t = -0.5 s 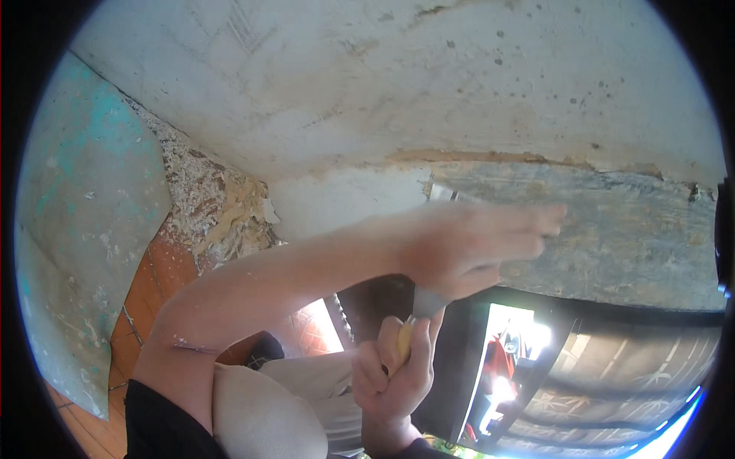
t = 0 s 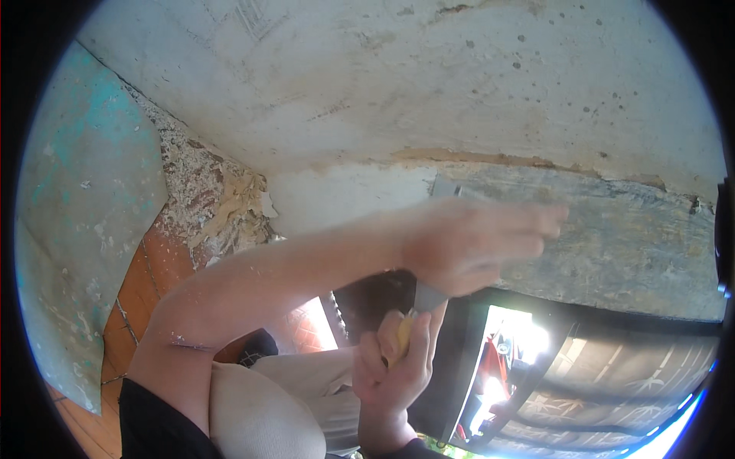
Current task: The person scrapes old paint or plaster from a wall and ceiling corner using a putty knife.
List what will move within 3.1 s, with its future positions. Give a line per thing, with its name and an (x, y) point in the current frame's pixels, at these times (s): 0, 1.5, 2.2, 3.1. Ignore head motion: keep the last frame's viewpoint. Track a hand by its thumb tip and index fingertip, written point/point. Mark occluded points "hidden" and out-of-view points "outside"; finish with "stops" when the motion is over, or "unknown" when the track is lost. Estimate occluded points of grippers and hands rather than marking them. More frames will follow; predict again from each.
putty knife with yellow handle: (428, 294) (464, 297) (483, 286) (462, 284)
left hand: (495, 258)/(524, 258) (534, 264)/(556, 264) (535, 280)/(558, 280) (529, 251)/(558, 253)
right hand: (428, 317)/(431, 282) (467, 319)/(464, 287) (487, 314)/(475, 286) (458, 317)/(448, 294)

